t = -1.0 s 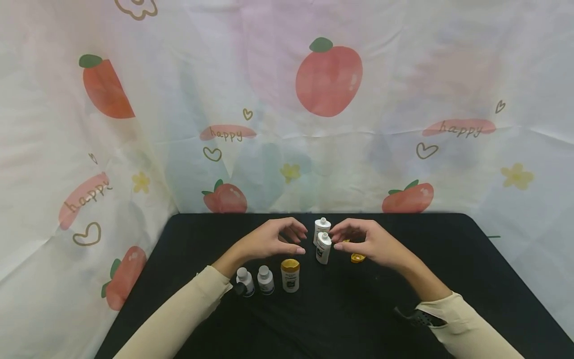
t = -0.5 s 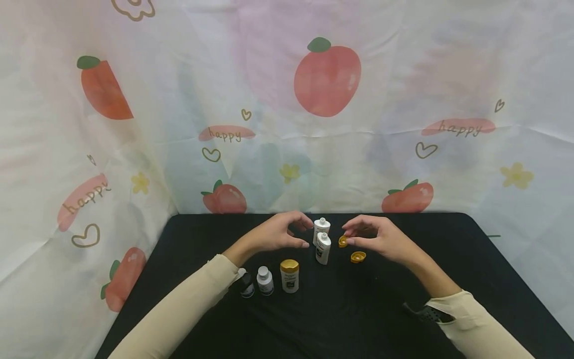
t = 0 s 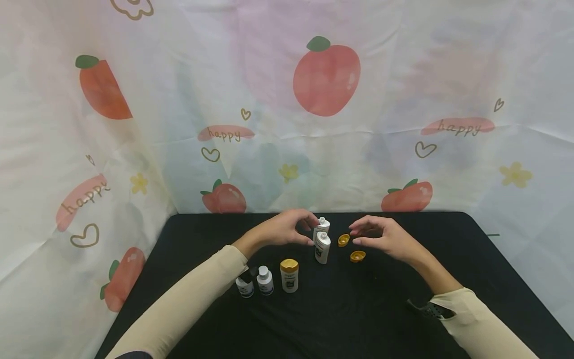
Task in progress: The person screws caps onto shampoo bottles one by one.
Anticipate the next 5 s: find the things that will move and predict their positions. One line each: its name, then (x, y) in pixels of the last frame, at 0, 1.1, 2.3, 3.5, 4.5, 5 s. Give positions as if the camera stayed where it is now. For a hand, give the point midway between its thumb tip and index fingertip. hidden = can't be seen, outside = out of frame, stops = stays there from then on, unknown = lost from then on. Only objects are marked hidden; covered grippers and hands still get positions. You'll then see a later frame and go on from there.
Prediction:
white shampoo bottle: (323, 249) (323, 249) (322, 249) (320, 248) (314, 233) (307, 221)
left hand: (326, 234) (332, 238) (333, 243) (331, 243) (322, 226) (316, 213)
right hand: (362, 235) (367, 245) (366, 253) (366, 255) (364, 253) (362, 252)

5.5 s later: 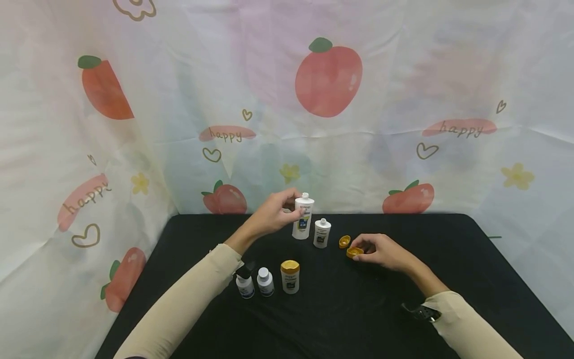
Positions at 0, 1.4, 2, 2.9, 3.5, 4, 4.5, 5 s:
white shampoo bottle: (303, 217) (297, 214) (295, 217) (294, 224) stops
gold bottle cap: (354, 253) (349, 246) (348, 240) (342, 229) (335, 221) (330, 214) (324, 208) (319, 202)
left hand: (314, 208) (311, 210) (309, 214) (307, 225) stops
right hand: (362, 253) (356, 247) (353, 241) (350, 229) (344, 221) (337, 213) (334, 208) (329, 204)

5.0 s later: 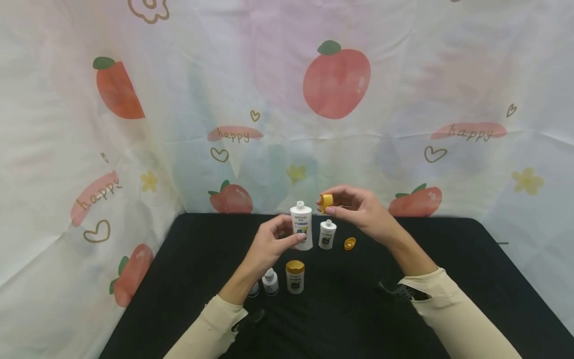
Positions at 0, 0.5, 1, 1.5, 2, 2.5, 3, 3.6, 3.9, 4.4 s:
gold bottle cap: (326, 202) (322, 199) (317, 200) (312, 202) (310, 204) stops
right hand: (335, 205) (332, 200) (327, 201) (322, 203) stops

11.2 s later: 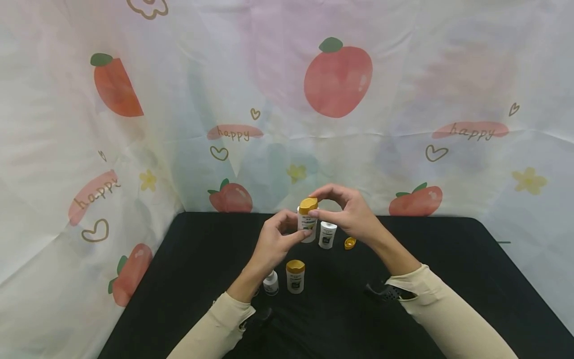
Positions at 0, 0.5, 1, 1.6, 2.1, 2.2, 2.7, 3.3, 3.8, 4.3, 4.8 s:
white shampoo bottle: (307, 223) (308, 223) (307, 223) (308, 224) (310, 225) (310, 226) (312, 228) (317, 231) (322, 234) (324, 244) (324, 253)
gold bottle cap: (309, 205) (309, 204) (309, 202) (309, 203) (311, 205) (311, 205) (314, 208) (319, 211) (321, 216) (326, 226) (325, 237)
left hand: (317, 227) (319, 227) (319, 226) (319, 227) (320, 228) (320, 228) (324, 231) (328, 232) (330, 228) (332, 238) (332, 248)
right hand: (321, 207) (322, 206) (320, 205) (320, 205) (323, 208) (322, 208) (324, 210) (329, 213) (331, 219) (337, 227) (337, 238)

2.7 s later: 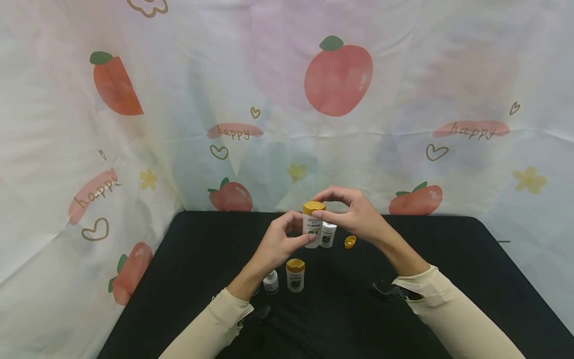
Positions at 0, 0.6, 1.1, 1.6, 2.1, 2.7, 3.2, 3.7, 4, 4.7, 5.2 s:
white shampoo bottle: (312, 227) (317, 230) (322, 234) (324, 243) (324, 252) (324, 260) (321, 262) (322, 270) (321, 272) (320, 276) (321, 277)
gold bottle cap: (314, 207) (319, 210) (321, 215) (326, 225) (325, 236) (325, 243) (324, 247) (323, 253) (322, 257) (320, 261) (321, 262)
left hand: (324, 230) (328, 231) (330, 227) (332, 237) (332, 247) (331, 253) (331, 256) (331, 260) (330, 263) (329, 267) (329, 268)
right hand: (324, 210) (329, 212) (331, 218) (337, 227) (337, 237) (337, 244) (336, 247) (335, 252) (334, 256) (331, 262) (333, 262)

